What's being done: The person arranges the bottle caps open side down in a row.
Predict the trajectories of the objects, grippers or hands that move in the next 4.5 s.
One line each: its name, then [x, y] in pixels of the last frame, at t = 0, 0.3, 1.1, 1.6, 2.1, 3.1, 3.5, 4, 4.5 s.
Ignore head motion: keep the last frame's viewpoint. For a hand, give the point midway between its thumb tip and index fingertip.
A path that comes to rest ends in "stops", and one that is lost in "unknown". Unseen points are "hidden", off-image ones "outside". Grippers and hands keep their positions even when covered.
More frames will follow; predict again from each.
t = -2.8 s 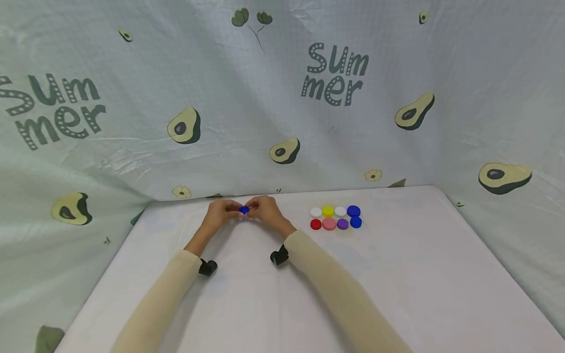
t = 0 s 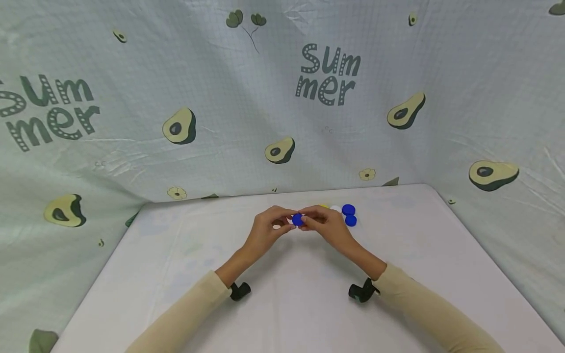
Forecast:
small blue bottle cap: [298, 220] [300, 220] [309, 225] [312, 229] stops
left hand: [292, 221] [294, 221] [307, 226] [307, 230] stops
right hand: [297, 216] [298, 221] [308, 226] [310, 231] stops

